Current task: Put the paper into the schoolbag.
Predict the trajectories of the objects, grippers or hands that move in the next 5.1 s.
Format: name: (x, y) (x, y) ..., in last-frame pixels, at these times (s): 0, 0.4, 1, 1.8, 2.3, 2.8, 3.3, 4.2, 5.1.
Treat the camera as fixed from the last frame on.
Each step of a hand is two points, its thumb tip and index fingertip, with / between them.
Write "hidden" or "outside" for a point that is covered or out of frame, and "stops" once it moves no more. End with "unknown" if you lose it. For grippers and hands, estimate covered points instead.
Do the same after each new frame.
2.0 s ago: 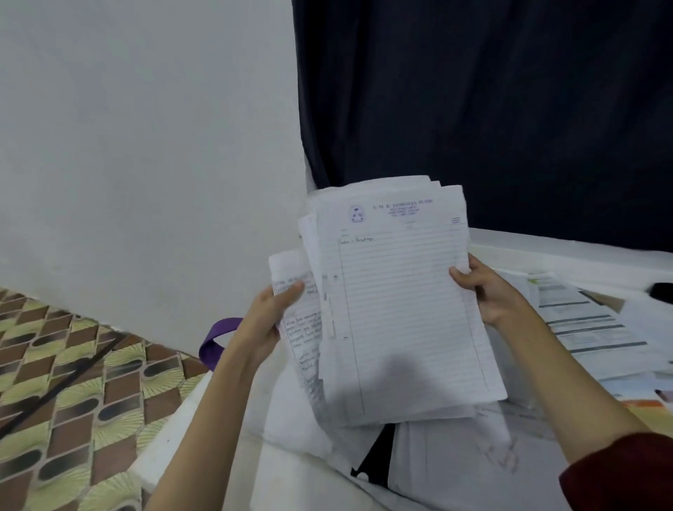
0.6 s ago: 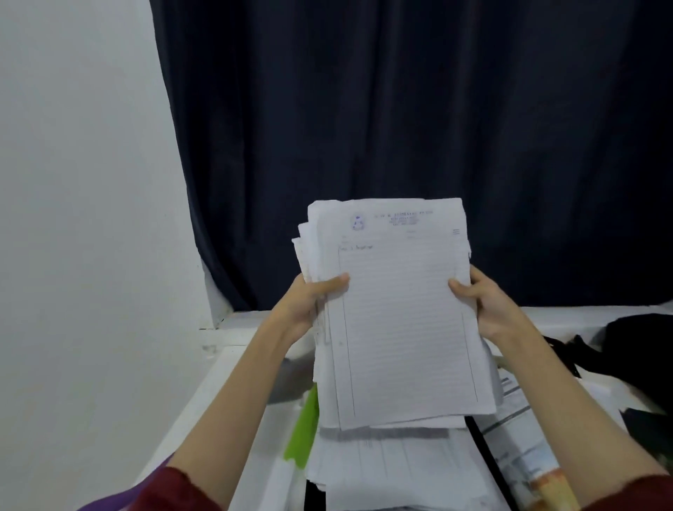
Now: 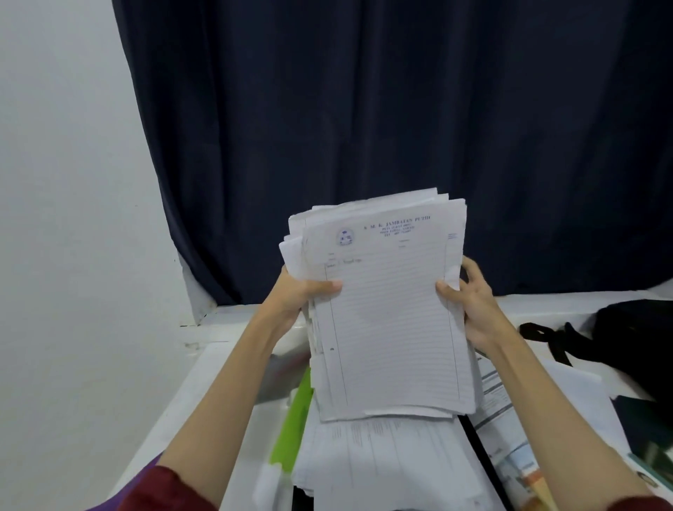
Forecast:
stack of lined papers: (387, 308) (389, 330) (385, 312) (402, 419) (435, 292) (395, 329) (406, 303) (385, 316) (399, 421)
left hand: (344, 289)/(338, 256) (349, 326)/(349, 303) (351, 310)/(340, 300) (361, 390)/(352, 374) (387, 297)/(386, 276) (373, 335)/(364, 317) (377, 290)/(366, 272) (348, 302)/(339, 285) (348, 380)/(344, 377)
right hand: (433, 283)/(439, 261) (426, 307)/(427, 289) (435, 312)/(436, 305) (438, 394)/(445, 394) (473, 299)/(464, 291) (433, 327)/(437, 312) (438, 309)/(455, 292) (439, 316)/(442, 313) (444, 399)/(450, 408)

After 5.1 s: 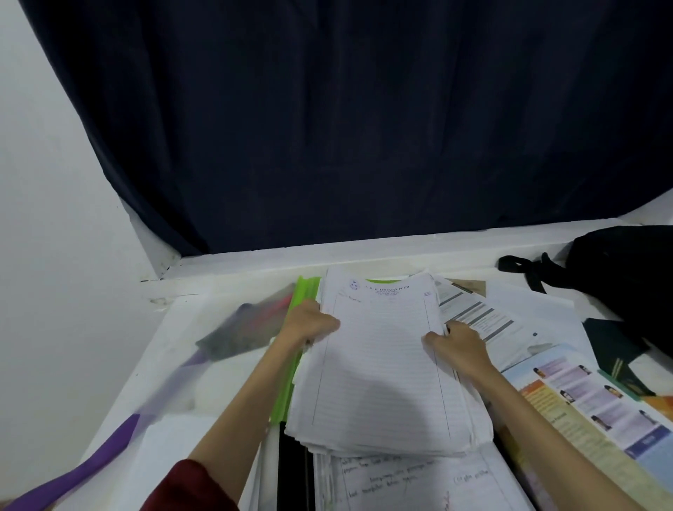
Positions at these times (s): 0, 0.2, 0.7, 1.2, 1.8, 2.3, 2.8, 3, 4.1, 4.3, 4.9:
stack of lined papers: (384, 360) (385, 361) (400, 322) (400, 280) (380, 265) (380, 273) (384, 280) (384, 288) (379, 275) (378, 267) (363, 266)
left hand: (330, 325)/(326, 323) (341, 328)/(333, 327) (360, 309)/(351, 262) (353, 289)/(349, 253) (351, 263)/(318, 234) (323, 210)/(307, 203) (321, 156)/(313, 164) (300, 162)/(312, 176) (338, 260)/(332, 256) (333, 250)/(324, 246) (325, 263)/(318, 253)
right hand: (429, 336)/(434, 343) (430, 337)/(437, 346) (444, 282)/(438, 272) (438, 250)/(441, 233) (424, 242)/(425, 224) (430, 256)/(441, 235) (439, 223)/(453, 208) (447, 234)/(456, 225) (436, 285)/(432, 274) (435, 281)/(437, 264) (413, 294)/(419, 276)

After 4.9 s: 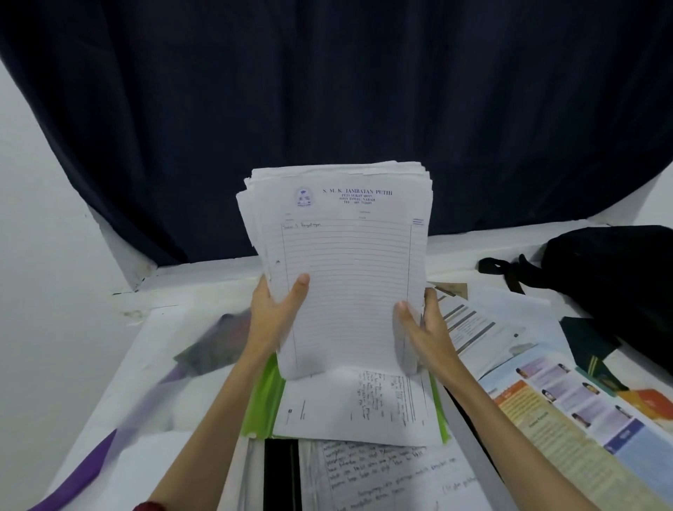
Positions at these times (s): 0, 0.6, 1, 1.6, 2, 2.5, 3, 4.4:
stack of lined papers: (347, 274) (350, 273) (349, 275) (350, 276) (361, 272) (363, 358) stops
green folder with clear cover: (342, 402) (342, 402) (342, 402) (342, 402) (342, 402) (342, 402) (268, 378) (370, 369)
left hand: (308, 272)/(301, 261) (301, 281)/(301, 275) (298, 282)/(300, 277) (304, 287)/(301, 277) (310, 264)/(310, 268) (313, 341)/(312, 336) (270, 344)/(262, 342) (315, 346)/(305, 341)
right hand: (397, 300)/(403, 282) (421, 339)/(430, 339) (421, 347)/(425, 342) (387, 302)/(404, 274) (409, 283)/(413, 274) (416, 350)/(417, 358) (407, 316)/(425, 307) (411, 348)/(423, 337)

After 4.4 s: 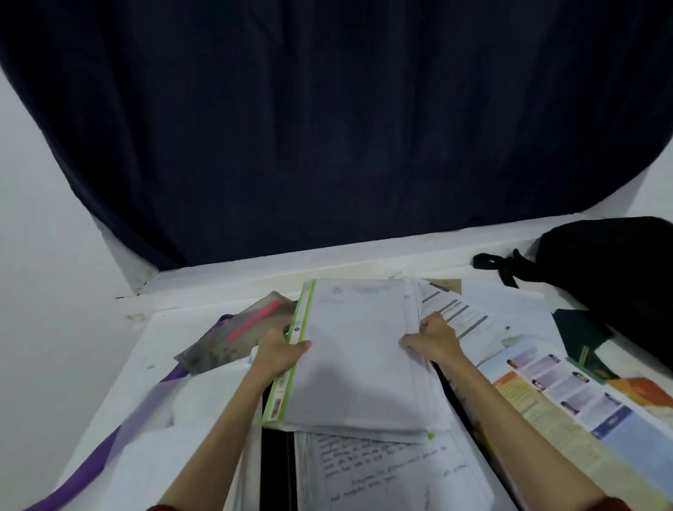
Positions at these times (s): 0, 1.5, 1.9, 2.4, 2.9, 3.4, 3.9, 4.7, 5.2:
stack of lined papers: (360, 354) (345, 280) (345, 282) (341, 287) (343, 285) (347, 290) (348, 289) (531, 308) outside
green folder with clear cover: (351, 356) (328, 277) (328, 276) (321, 280) (324, 280) (327, 289) (332, 288) (569, 312) outside
left hand: (311, 343)/(302, 338) (296, 293)/(282, 276) (290, 281)/(285, 271) (287, 281)/(281, 268) (287, 287)/(285, 264) (283, 300)/(289, 278) (316, 334)/(295, 315) (482, 306)/(460, 295) outside/(667, 297)
right hand: (404, 342)/(416, 331) (402, 264)/(395, 262) (399, 254)/(394, 244) (404, 228)/(417, 218) (408, 214)/(409, 212) (415, 237)/(404, 240) (419, 254)/(408, 278) (592, 314)/(570, 251) outside

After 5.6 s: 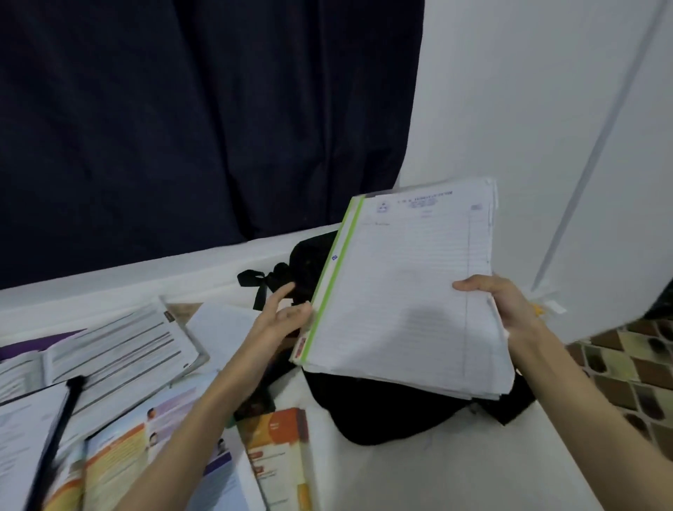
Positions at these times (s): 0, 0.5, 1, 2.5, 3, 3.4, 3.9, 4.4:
stack of lined papers: (412, 287) (485, 282) (499, 282) (490, 281) (498, 274) (490, 272) (445, 293) (451, 303)
green folder with clear cover: (404, 287) (478, 282) (491, 283) (485, 278) (491, 273) (486, 270) (451, 292) (461, 302)
black schoolbag: (373, 374) (373, 374) (387, 335) (406, 340) (400, 313) (423, 309) (430, 328) (432, 336)
left hand: (321, 308)/(304, 279) (449, 375)/(416, 310) (425, 376)/(417, 353) (397, 246)/(407, 237) (368, 147)/(375, 141) (438, 129)/(435, 127) (432, 195)/(437, 195) (434, 208)/(438, 204)
right hand: (452, 289)/(429, 266) (521, 280)/(498, 255) (539, 284)/(512, 252) (519, 283)/(513, 258) (540, 274)/(521, 249) (504, 280)/(510, 257) (409, 311)/(412, 311) (477, 296)/(476, 289)

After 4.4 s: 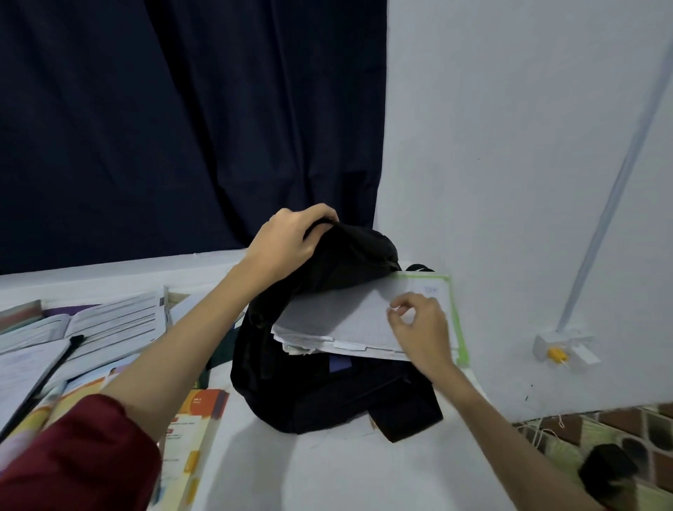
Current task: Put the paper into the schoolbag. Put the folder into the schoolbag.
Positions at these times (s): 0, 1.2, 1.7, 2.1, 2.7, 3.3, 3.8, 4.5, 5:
stack of lined papers: (363, 316) (371, 312) (332, 305) (327, 302) (329, 305) (328, 308) hidden hidden hidden
green folder with clear cover: (373, 316) (379, 315) (341, 308) (335, 306) (336, 309) (335, 312) hidden hidden hidden
black schoolbag: (331, 342) (332, 323) (335, 319) (332, 311) (334, 314) (336, 317) (314, 318) (101, 304) (101, 304)
black-edged folder of handwritten pages: (29, 381) (29, 381) (29, 381) (29, 381) (29, 381) (29, 381) (29, 381) outside outside
left hand: (324, 222)/(333, 220) (307, 184)/(319, 184) (318, 183)/(334, 184) (319, 173)/(333, 174) (322, 178)/(336, 179) (315, 196)/(330, 196) (226, 318)/(228, 305) outside outside
right hand: (390, 312)/(390, 306) (378, 335)/(411, 317) (306, 324)/(307, 324) (323, 332)/(333, 346) (374, 327)/(369, 312) (375, 320)/(386, 302) (221, 291)/(233, 279) (2, 392)/(41, 374) outside

